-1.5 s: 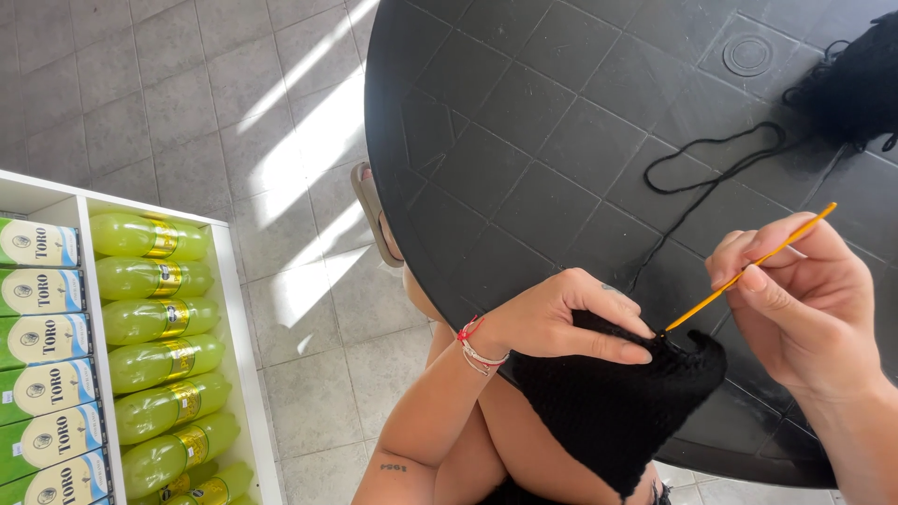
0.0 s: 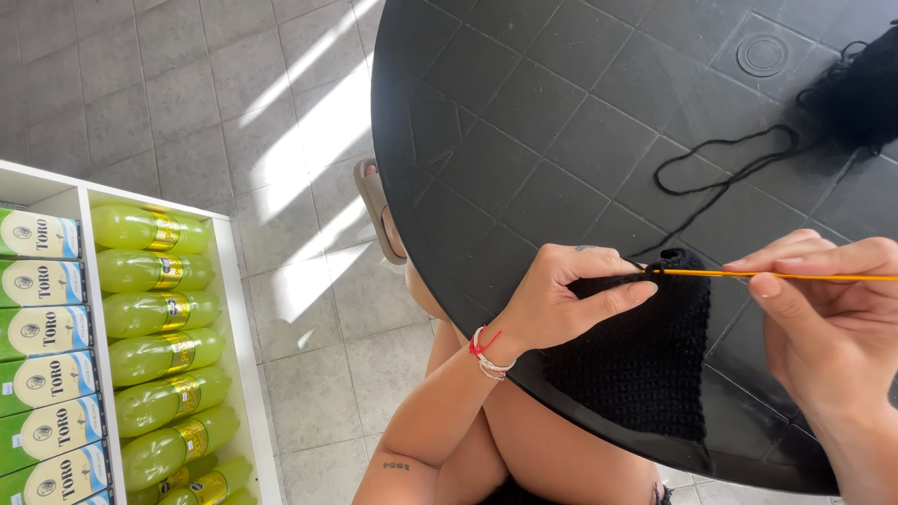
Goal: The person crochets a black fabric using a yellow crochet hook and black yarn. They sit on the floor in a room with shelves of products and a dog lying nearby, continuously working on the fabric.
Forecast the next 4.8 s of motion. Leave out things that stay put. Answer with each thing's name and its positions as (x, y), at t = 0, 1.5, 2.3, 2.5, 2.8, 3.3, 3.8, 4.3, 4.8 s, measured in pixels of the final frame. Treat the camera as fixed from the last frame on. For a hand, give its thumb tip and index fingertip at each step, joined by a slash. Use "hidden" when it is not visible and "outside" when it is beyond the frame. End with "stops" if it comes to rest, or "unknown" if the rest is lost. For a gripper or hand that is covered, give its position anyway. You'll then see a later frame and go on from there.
yellow crochet hook: (779, 275) (763, 281) (740, 319) (761, 328) (708, 259) (728, 217) (792, 158) outside outside
black crocheted fabric: (631, 358) (625, 409) (675, 384) (666, 342) (652, 303) (664, 272) (700, 329) outside outside
left hand: (645, 291)/(645, 293) (653, 374)/(657, 369) (687, 360)/(679, 373) (677, 333)/(677, 340) (642, 274)/(636, 277) (666, 270)/(658, 269) (756, 312)/(730, 262) outside outside
right hand: (757, 282)/(795, 275) (760, 291)/(768, 282) (719, 326)/(717, 326) (665, 317)/(677, 302) (686, 272)/(692, 271) (689, 241)/(663, 215) (769, 167)/(759, 163) outside outside

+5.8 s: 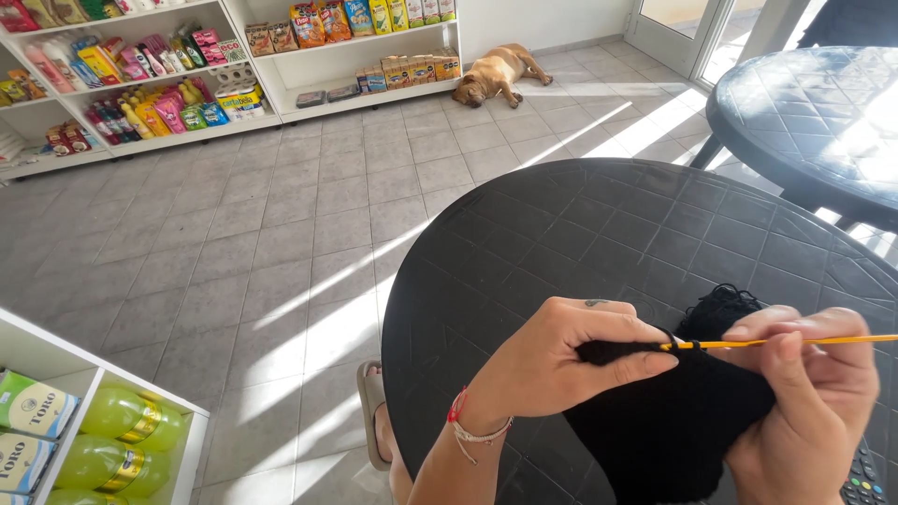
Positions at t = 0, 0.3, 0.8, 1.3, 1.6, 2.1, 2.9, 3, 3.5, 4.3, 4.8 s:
yellow crochet hook: (783, 342) (752, 382) (774, 356) (777, 318) (768, 323) (735, 412) (778, 355) (761, 350) (730, 381) (763, 332) (743, 334)
black crocheted fabric: (662, 418) (655, 398) (659, 422) (642, 425) (641, 418) (617, 390) (635, 406) (642, 396) (636, 382) (626, 443) (634, 412)
left hand: (663, 368)/(677, 353) (668, 345)/(666, 316) (667, 382)/(689, 351) (648, 381)/(663, 375) (648, 364)/(653, 351) (644, 351)/(639, 332) (653, 369)/(665, 341) (655, 364)/(663, 333) (659, 348)/(679, 319) (637, 403)/(645, 399) (641, 347)/(645, 351)
right hand: (782, 333)/(792, 340) (755, 379)/(783, 393) (785, 354)/(795, 350) (781, 308)/(770, 313) (770, 318)/(773, 326) (714, 395)/(740, 398) (800, 356)/(802, 353) (776, 353)/(784, 352) (725, 367)/(716, 359) (762, 330)/(758, 331) (730, 332)/(730, 328)

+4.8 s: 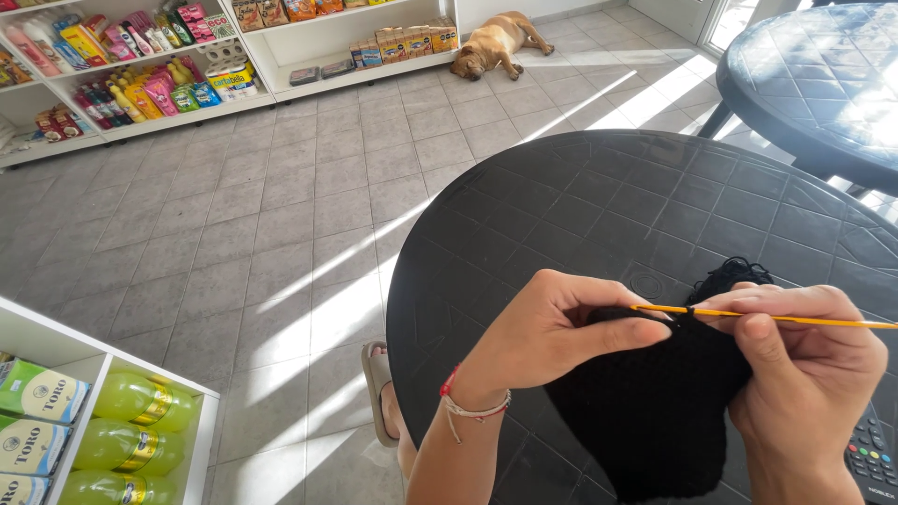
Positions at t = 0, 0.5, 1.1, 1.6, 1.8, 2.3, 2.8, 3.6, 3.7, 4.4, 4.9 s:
yellow crochet hook: (765, 317) (783, 355) (759, 365) (789, 339) (779, 341) (760, 364) (790, 337) (772, 327) (776, 332) (694, 380) (780, 351)
black crocheted fabric: (648, 400) (653, 400) (647, 392) (669, 406) (660, 401) (654, 393) (655, 411) (640, 411) (643, 413) (631, 369) (649, 417)
left hand: (658, 334)/(662, 337) (643, 327)/(658, 332) (649, 333)/(672, 320) (647, 326)/(666, 318) (648, 325)/(670, 295) (663, 349)/(683, 315) (655, 379)/(673, 372) (638, 346)/(660, 337) (638, 338)/(656, 337) (647, 333)/(652, 317) (660, 347)/(671, 356)
right hand: (751, 315)/(750, 310) (805, 353)/(817, 355) (725, 355)/(758, 363) (808, 340)/(817, 335) (777, 344)/(803, 347) (744, 363)/(748, 357) (817, 336)/(806, 331) (781, 327)/(774, 324) (800, 328)/(797, 326) (674, 353)/(694, 368) (803, 355)/(822, 353)

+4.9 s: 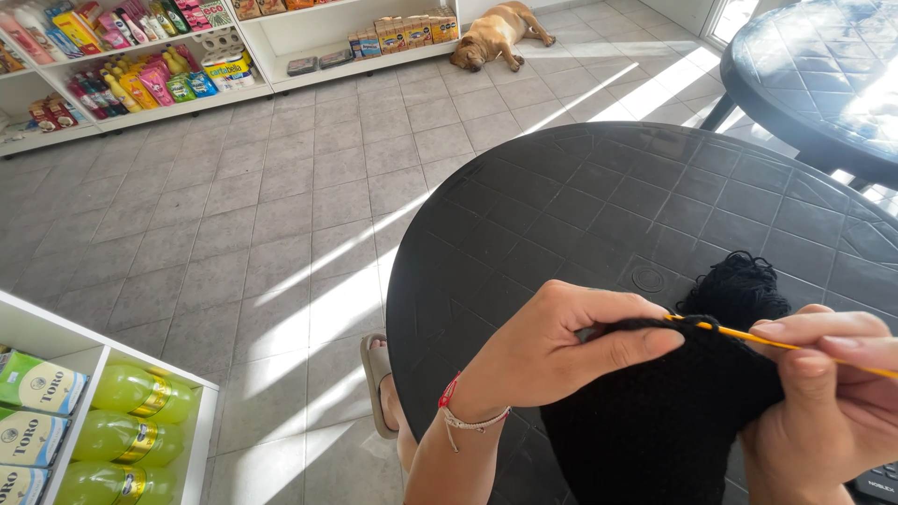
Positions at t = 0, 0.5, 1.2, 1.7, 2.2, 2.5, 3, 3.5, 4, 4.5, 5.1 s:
yellow crochet hook: (786, 346) (791, 337) (787, 342) (798, 329) (734, 316) (779, 313) (775, 386) (741, 366) (805, 341) (753, 368) (783, 328)
black crocheted fabric: (652, 414) (668, 407) (657, 418) (638, 436) (627, 413) (652, 403) (656, 372) (639, 394) (669, 408) (668, 360) (658, 414)
left hand: (667, 343)/(677, 352) (668, 331)/(684, 298) (683, 370)/(701, 338) (661, 386)/(669, 384) (654, 350)/(666, 345) (648, 319)/(661, 327) (653, 313)/(669, 309) (669, 341)/(689, 324) (670, 334)/(692, 332) (675, 304)/(673, 285) (678, 353)/(676, 346)
right hand: (809, 351)/(829, 348) (807, 344)/(832, 340) (798, 348)/(818, 339) (815, 330)/(811, 323) (741, 305)/(752, 312) (787, 308)/(791, 308) (759, 372)/(779, 387) (716, 338)/(738, 365) (847, 344)/(856, 337) (760, 372)/(790, 375) (796, 335)/(807, 326)

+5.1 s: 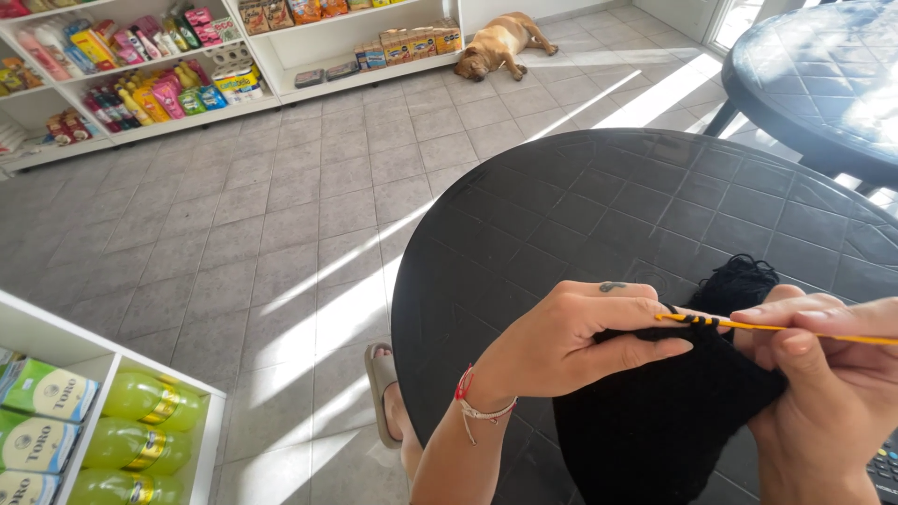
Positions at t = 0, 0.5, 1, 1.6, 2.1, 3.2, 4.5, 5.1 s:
yellow crochet hook: (779, 330) (797, 313) (749, 303) (781, 345) (738, 345) (775, 421) (763, 319) (749, 316)
black crocheted fabric: (657, 414) (639, 409) (654, 389) (668, 370) (651, 367) (693, 404) (642, 421) (617, 416)
left hand: (674, 353)/(672, 346) (664, 358)/(667, 363) (672, 338)/(674, 335) (654, 312)/(673, 310) (670, 321)/(683, 310) (720, 347)/(694, 340) (666, 365)/(678, 361) (583, 294)/(592, 321)
right hand: (791, 336)/(803, 328) (813, 310)/(812, 301) (749, 300)/(741, 303) (799, 348)/(820, 351) (710, 326)/(735, 349) (771, 473)/(832, 431) (764, 311)/(775, 319) (665, 400)/(630, 400)

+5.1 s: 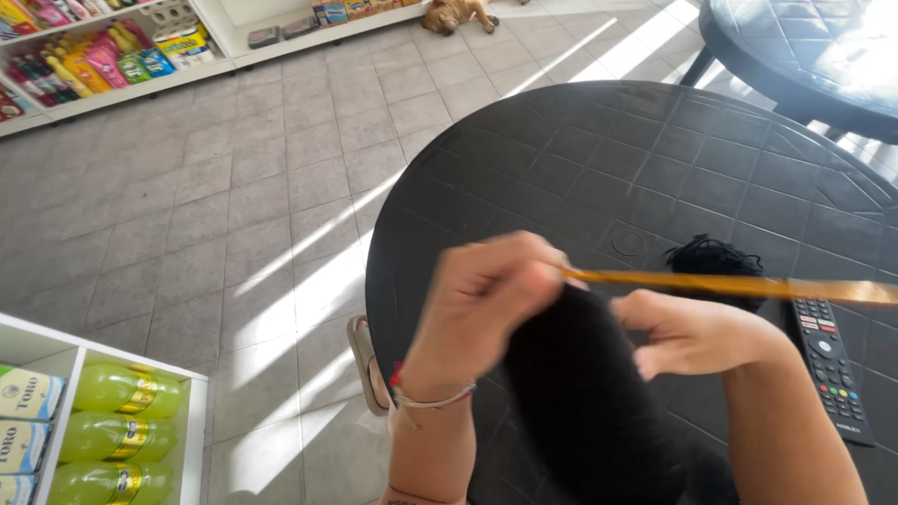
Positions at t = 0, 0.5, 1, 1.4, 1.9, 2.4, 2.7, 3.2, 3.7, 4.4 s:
yellow crochet hook: (730, 285) (183, 175) (171, 135) (440, 101) (578, 139) (529, 131) (569, 141) (577, 131) (719, 314) (799, 284)
black crocheted fabric: (589, 400) (389, 367) (292, 350) (380, 324) (493, 343) (505, 257) (537, 302) (526, 286) (577, 411) (653, 413)
ball of black yarn: (716, 269) (702, 242) (716, 185) (642, 190) (632, 305) (622, 384) (588, 438) (574, 416) hidden hidden
left hand: (550, 270)/(562, 297) (248, 214)/(281, 222) (250, 200)/(279, 173) (356, 207)/(397, 201) (482, 199)/(510, 223) (433, 210)/(450, 237) (463, 218)/(479, 240) (470, 207)/(496, 227) (623, 302)/(632, 315) (706, 310)/(710, 308)
right hand: (641, 372)/(607, 369) (850, 283)/(854, 298) (768, 168)/(771, 151) (647, 220)/(631, 191) (757, 263)/(739, 277) (874, 213)/(847, 219) (820, 209)/(823, 211) (602, 435)/(573, 347) (635, 347)/(633, 316) (775, 285)/(727, 275)

